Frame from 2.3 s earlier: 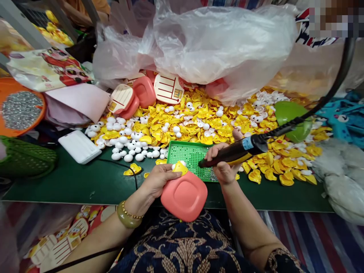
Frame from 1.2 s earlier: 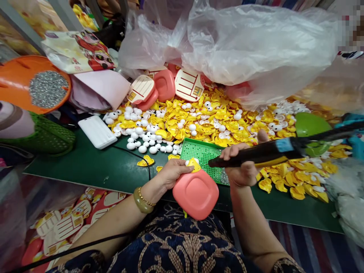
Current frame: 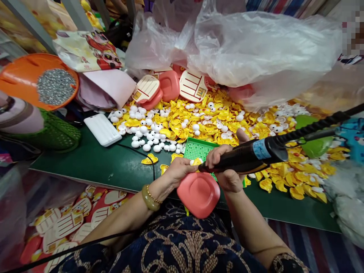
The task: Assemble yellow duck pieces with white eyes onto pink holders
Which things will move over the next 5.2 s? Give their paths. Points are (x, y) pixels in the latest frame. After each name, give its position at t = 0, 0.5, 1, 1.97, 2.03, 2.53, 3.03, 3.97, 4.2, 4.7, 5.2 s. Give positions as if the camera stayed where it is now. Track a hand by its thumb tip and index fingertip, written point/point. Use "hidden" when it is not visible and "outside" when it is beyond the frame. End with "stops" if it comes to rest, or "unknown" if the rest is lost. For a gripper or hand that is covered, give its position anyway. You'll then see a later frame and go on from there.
black electric screwdriver: (246, 156) (270, 157) (251, 157) (259, 156) (257, 155) (242, 147) (247, 148) (272, 99) stops
pink holder with cream face: (193, 86) (193, 86) (193, 86) (193, 86) (193, 86) (193, 86) (193, 86) (193, 86) (193, 86) (193, 86) (185, 88)
right hand: (227, 173)/(218, 158) (254, 165)/(252, 154) (237, 163)/(250, 144) (244, 171)/(245, 144) (241, 170)/(243, 142) (221, 165)/(212, 150) (221, 157)/(218, 139) (251, 140)/(254, 133) (287, 138)/(284, 140) (210, 97)/(207, 103) (191, 89)/(194, 91)

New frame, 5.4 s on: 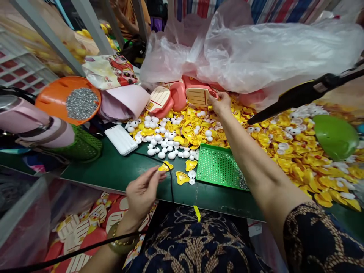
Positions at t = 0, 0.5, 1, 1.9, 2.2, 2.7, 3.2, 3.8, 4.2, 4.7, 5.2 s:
pink holder with cream face: (200, 96) (215, 231) (243, 236) (256, 261) (252, 271) (231, 231) (226, 216) (231, 213) (236, 208) (244, 210) (244, 207)
yellow duck head half: hidden (248, 217) (241, 186) (256, 211) (263, 222) (242, 199) (236, 189) (240, 187) (244, 183) (250, 183) (248, 180)
left hand: (161, 172)/(161, 168) (205, 204)/(215, 195) (235, 226)/(229, 204) (246, 252)/(233, 224) (247, 270)/(241, 229) (225, 225)/(225, 203) (223, 212)/(223, 199) (228, 209)/(227, 197) (230, 202)/(228, 191) (242, 204)/(236, 191) (241, 201)/(236, 189)
right hand: (209, 95)/(213, 95) (241, 202)/(234, 186) (252, 180)/(239, 168) (258, 230)/(244, 229) (266, 237)/(262, 227) (251, 208)/(239, 198) (243, 196)/(237, 189) (250, 195)/(240, 188) (246, 200)/(239, 184) (258, 193)/(248, 183) (258, 186)/(247, 183)

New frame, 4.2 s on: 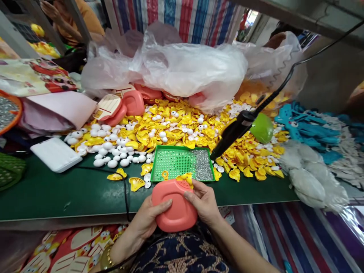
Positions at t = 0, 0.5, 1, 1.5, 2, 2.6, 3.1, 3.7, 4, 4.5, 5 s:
pink holder with cream face: (175, 206) (184, 206) (186, 204) (182, 202) (163, 209) (166, 210) (168, 209) (161, 216) (165, 214) (169, 212) (170, 214)
yellow duck head half: (185, 179) (193, 179) (195, 176) (187, 173) (157, 176) (157, 178) (158, 178) (154, 184) (158, 182) (162, 182) (164, 182)
yellow duck head half: hidden hidden hidden hidden hidden hidden hidden (182, 166) (181, 167) (180, 170) (174, 184)
white eye piece: hidden hidden hidden hidden hidden (182, 128) (171, 160) stops
left hand: (173, 202)/(177, 192) (183, 201)/(184, 190) (184, 197)/(186, 188) (177, 194)/(181, 187) (158, 196)/(164, 183) (160, 192)/(163, 189) (161, 192)/(164, 187) (158, 198)/(159, 191) (162, 197)/(164, 189) (166, 196)/(168, 188) (170, 199)/(173, 187)
right hand: (185, 195)/(182, 181) (198, 186)/(193, 179) (201, 180)/(195, 179) (189, 183)/(186, 174) (168, 152)/(164, 149) (182, 122)/(185, 124) (168, 139)/(166, 139) (183, 169)/(180, 165) (179, 172)/(184, 168) (180, 172)/(173, 167) (177, 191)/(169, 175)

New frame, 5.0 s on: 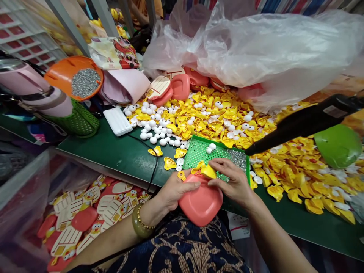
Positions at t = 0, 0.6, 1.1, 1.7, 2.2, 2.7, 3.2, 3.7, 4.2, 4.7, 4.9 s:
pink holder with cream face: (200, 199) (196, 200) (199, 201) (201, 197) (197, 193) (196, 196) (194, 183) (189, 165) (190, 170) (187, 169) (185, 172)
yellow duck head half: (209, 172) (199, 172) (203, 171) (205, 167) (204, 169) (204, 167) (200, 162) (215, 184) (221, 193) (217, 190) (210, 186)
white eye piece: (211, 148) (211, 148) (211, 148) (211, 148) (211, 148) (211, 148) (207, 147) (225, 173) (227, 187) (217, 185) (214, 179)
left hand: (204, 185)/(205, 174) (204, 188)/(206, 176) (208, 187)/(209, 177) (210, 182)/(210, 176) (207, 180)/(210, 177) (204, 172)/(203, 181) (203, 169)/(201, 173) (205, 183)/(222, 162) (203, 190)/(227, 174) (200, 187)/(221, 174) (203, 192)/(214, 179)
right hand: (209, 180)/(207, 162) (205, 178)/(198, 166) (207, 177)/(202, 161) (213, 173)/(208, 162) (207, 174)/(206, 157) (204, 172)/(203, 175) (205, 140)/(209, 149) (231, 178)/(227, 164) (227, 188)/(221, 182) (227, 188)/(216, 183) (219, 194)/(214, 176)

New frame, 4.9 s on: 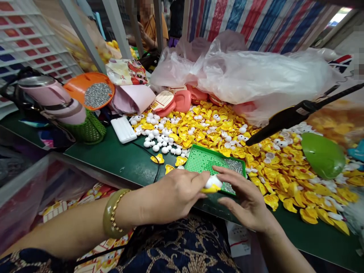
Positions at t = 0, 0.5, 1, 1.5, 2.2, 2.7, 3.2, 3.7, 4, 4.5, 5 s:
black electric screwdriver: (282, 121) (276, 138) (265, 145) (254, 144) (270, 144) (257, 147) (247, 144) (252, 147) (271, 151) (259, 151) (257, 152)
pink holder with cream face: (188, 176) (184, 182) (207, 184) (208, 187) (209, 186) (208, 190) (208, 188) (209, 190) stops
yellow duck head half: (210, 189) (186, 157) (210, 161) (211, 163) (211, 163) (210, 165) (210, 163) (212, 163) (213, 166) stops
white eye piece: (213, 181) (186, 151) (210, 156) (210, 159) (211, 159) hidden hidden hidden (213, 163) stops
left hand: (204, 194)/(214, 182) (189, 163)/(190, 160) (212, 164)/(209, 164) (213, 165)/(208, 165) (212, 165)/(205, 164) (211, 167)/(202, 165) (212, 167)/(203, 165) (216, 168)/(207, 168) (214, 169)/(204, 167) (217, 169)/(212, 169) (215, 169)/(209, 167)
right hand: (218, 197)/(214, 179) (251, 138)/(270, 133) (244, 146)/(256, 131) (239, 145)/(252, 131) (256, 150)/(262, 134) (245, 162)/(247, 140) (232, 160)/(227, 148) (229, 159)/(234, 139) (257, 156)/(263, 142) (244, 154)/(247, 145) (240, 153)/(249, 143)

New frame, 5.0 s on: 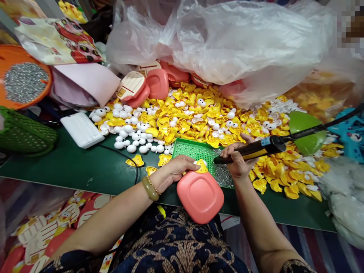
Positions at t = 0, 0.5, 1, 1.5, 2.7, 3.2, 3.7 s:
black electric screwdriver: (251, 150) (272, 156) (255, 155) (243, 147) (290, 135) stops
pink holder with cream face: (158, 84) (158, 84) (158, 84) (158, 84) (158, 84) (163, 74) (154, 71)
yellow duck head half: hidden hidden hidden hidden (283, 129) (207, 167) (205, 170)
left hand: (204, 170)/(196, 167) (203, 170)/(193, 168) (204, 170)/(191, 168) (203, 171)/(194, 171) (103, 207)/(88, 215) (173, 88)/(156, 69) (154, 80)/(149, 72)
right hand: (231, 151)/(240, 137) (257, 166)/(258, 133) (233, 165)/(230, 146) (215, 159)/(220, 133) (279, 124)/(274, 123) (205, 170)/(203, 159) (234, 174)/(231, 168)

